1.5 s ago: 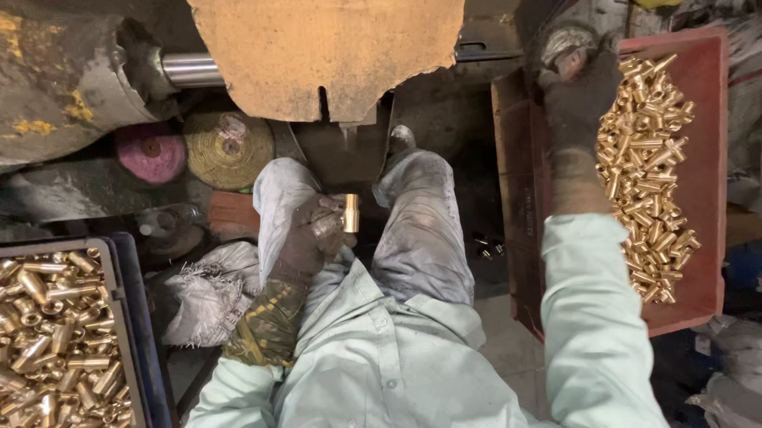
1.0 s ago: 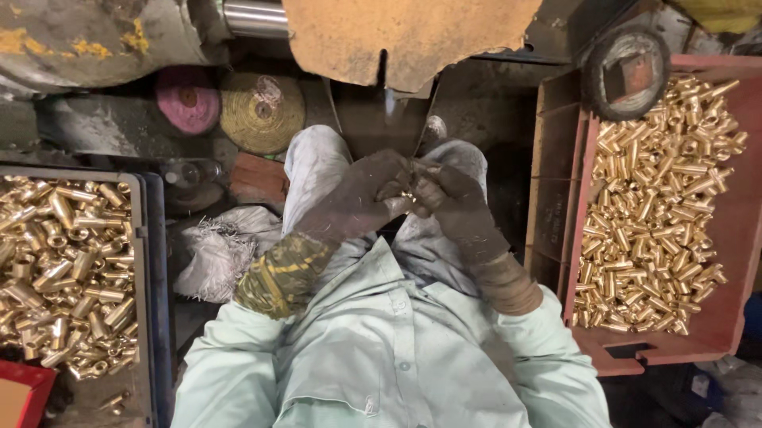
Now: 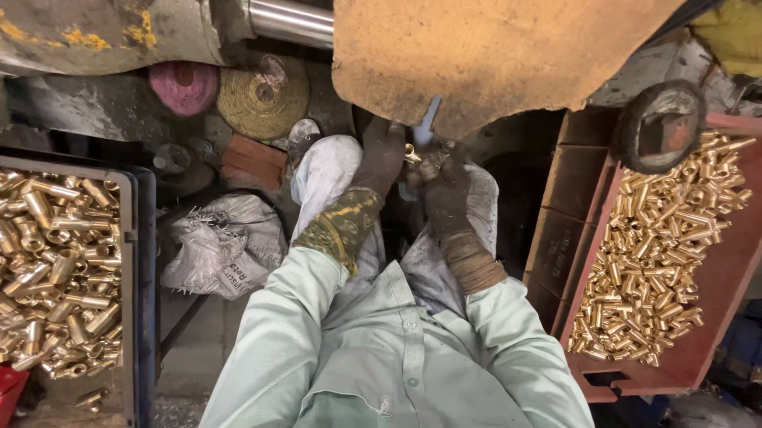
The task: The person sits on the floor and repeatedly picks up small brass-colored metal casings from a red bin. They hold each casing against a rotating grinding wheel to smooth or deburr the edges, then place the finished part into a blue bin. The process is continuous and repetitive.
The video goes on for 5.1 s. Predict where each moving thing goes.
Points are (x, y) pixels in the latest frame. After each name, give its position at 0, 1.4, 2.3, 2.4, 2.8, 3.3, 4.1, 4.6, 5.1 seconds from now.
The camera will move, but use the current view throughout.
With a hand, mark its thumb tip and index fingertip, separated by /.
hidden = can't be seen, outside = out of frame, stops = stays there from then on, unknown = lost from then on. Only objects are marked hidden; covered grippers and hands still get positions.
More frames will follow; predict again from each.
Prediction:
brass tee fitting: (411, 153) (411, 152) (412, 187) (417, 192) (416, 151) (414, 154) (420, 158) (416, 153) (414, 148)
left hand: (397, 121)/(401, 109) (401, 125)/(405, 114) (407, 148)/(410, 146) (402, 146)/(407, 145) (420, 150)/(409, 133) (417, 157)/(415, 150) (416, 138)/(416, 134) (416, 153)/(408, 133) (409, 152)/(409, 138)
right hand: (423, 160)/(424, 158) (426, 150)/(417, 150) (430, 191)/(423, 178) (427, 206)/(426, 178) (427, 164)/(426, 146) (430, 156)/(425, 157) (427, 169)/(429, 147) (427, 164)/(421, 159) (426, 148)/(420, 152)

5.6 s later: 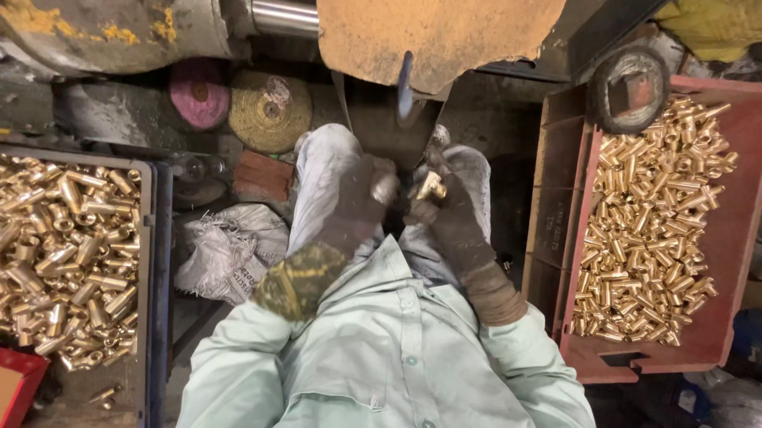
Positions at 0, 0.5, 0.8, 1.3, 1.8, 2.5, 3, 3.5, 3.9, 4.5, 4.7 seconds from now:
brass tee fitting: (431, 185) (403, 174) (405, 138) (399, 138) (406, 146) (395, 133) (410, 202) (413, 152) (405, 138) (400, 146) (401, 145)
left hand: (393, 180)/(389, 174) (390, 157)/(394, 152) (394, 125)/(396, 132) (392, 127)/(396, 130) (395, 132)/(392, 127) (385, 120)/(391, 123) (383, 203)/(384, 191) (398, 144)/(393, 136) (392, 126)/(395, 129) (402, 159)/(399, 144) (396, 166)/(395, 155)
right hand: (412, 204)/(422, 163) (391, 189)/(397, 165) (391, 148)/(397, 143) (395, 145)/(394, 141) (398, 152)/(401, 144) (390, 139)/(390, 141) (416, 197)/(404, 183) (406, 158)/(416, 121) (405, 148)/(410, 144) (405, 158)/(407, 161) (403, 155)/(408, 164)

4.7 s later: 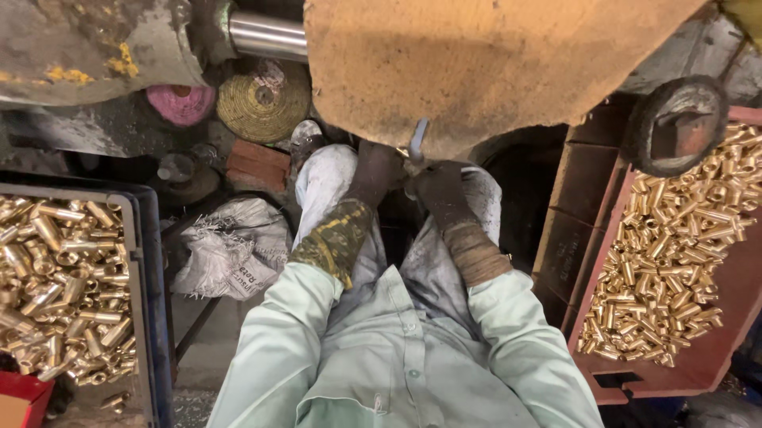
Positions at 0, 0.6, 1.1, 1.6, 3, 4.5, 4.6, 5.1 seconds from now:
brass tee fitting: (406, 155) (407, 158) (404, 146) (398, 163) (397, 288) (411, 149) (411, 149) (370, 197)
left hand: (400, 173)/(399, 161) (394, 135)/(398, 137) (398, 130)/(402, 132) (385, 167)/(381, 158) (375, 292)/(381, 263) (395, 128)/(394, 119) (397, 126)/(397, 117) (351, 194)/(355, 187)
right hand: (407, 171)/(413, 180) (403, 169)/(412, 155) (406, 154)/(415, 147) (394, 181)/(387, 179) (389, 311)/(403, 257) (400, 161)/(419, 153) (399, 159)/(417, 153) (381, 219)/(380, 177)

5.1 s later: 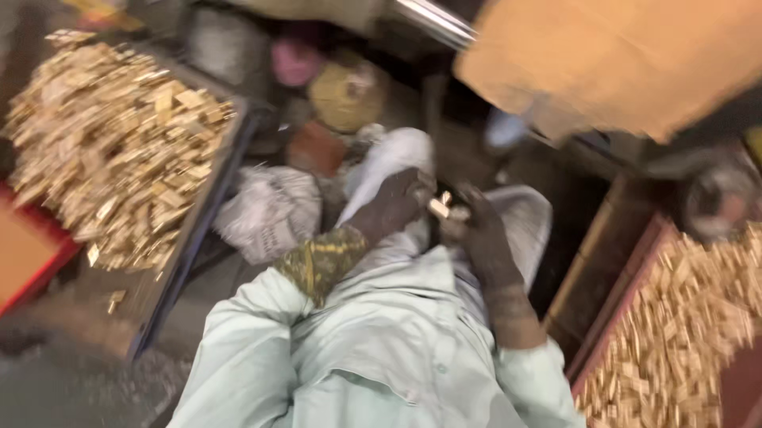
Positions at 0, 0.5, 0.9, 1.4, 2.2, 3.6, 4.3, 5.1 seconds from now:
red-brown polishing compound block: (732, 204) (734, 232) (735, 252) (737, 273) (489, 198) hidden (731, 259) (731, 259)
left hand: (424, 197)/(428, 194) (168, 159)/(167, 160) (170, 194)/(157, 189) (378, 212)/(377, 189) (469, 201)/(469, 202) (428, 227)/(433, 203) (452, 234)/(460, 218) (443, 249)/(458, 253)
right hand: (447, 224)/(457, 192) (426, 227)/(431, 203) (535, 209)/(555, 185) (698, 263)/(757, 262) (471, 205)/(503, 185) (656, 403)/(661, 395) (652, 382)/(712, 401) (466, 276)/(482, 253)

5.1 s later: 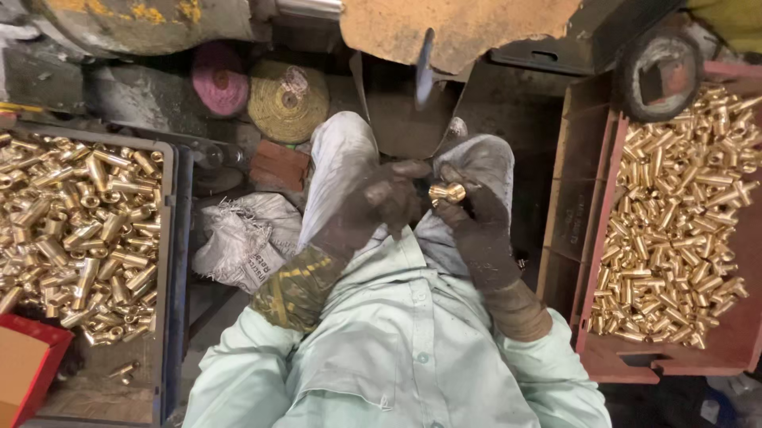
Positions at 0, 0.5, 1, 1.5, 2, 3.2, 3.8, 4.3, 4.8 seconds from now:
brass tee fitting: (446, 193) (432, 154) (435, 126) (427, 146) (425, 146) (430, 145) (434, 130) (427, 139) (425, 141)
left hand: (396, 187)/(412, 185) (410, 148)/(419, 143) (416, 115)/(417, 115) (418, 121)/(421, 118) (424, 140)/(419, 127) (416, 129)/(421, 130) (418, 121)/(422, 129) stops
right hand: (436, 204)/(441, 177) (428, 164)/(435, 139) (436, 128)/(444, 113) (428, 141)/(429, 144) (429, 150)/(430, 151) (440, 160)/(442, 151) (431, 135)/(428, 124) (433, 153)/(434, 141) (434, 159)/(443, 157)

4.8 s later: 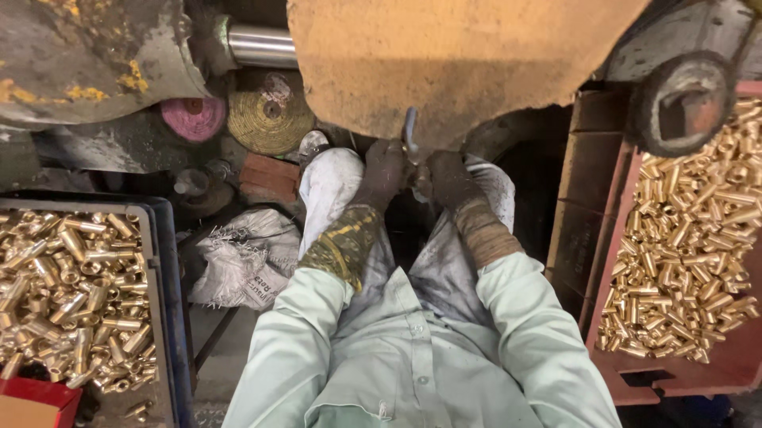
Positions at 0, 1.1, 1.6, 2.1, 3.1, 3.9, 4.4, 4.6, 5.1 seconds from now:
brass tee fitting: (411, 160) (412, 152) (405, 225) (436, 223) (414, 230) (423, 180) (431, 162) (429, 155) (417, 155)
red-brown polishing compound block: (698, 112) (698, 112) (698, 112) (479, 195) hidden (717, 95) stops
left hand: (398, 143)/(406, 151) (399, 139)/(409, 144) (391, 225)/(400, 218) (418, 230)/(428, 206) (396, 234)/(404, 218) (411, 143)/(410, 137) (413, 128)/(414, 118) (415, 128)/(414, 125) (409, 138)/(414, 125)
right hand: (422, 177)/(432, 174) (429, 171)/(434, 163) (625, 123)/(669, 108) (488, 216)/(471, 212) (650, 112)/(730, 81) (432, 190)/(430, 169) (449, 157)/(446, 150) (447, 158)/(442, 153) (426, 166)/(416, 172)

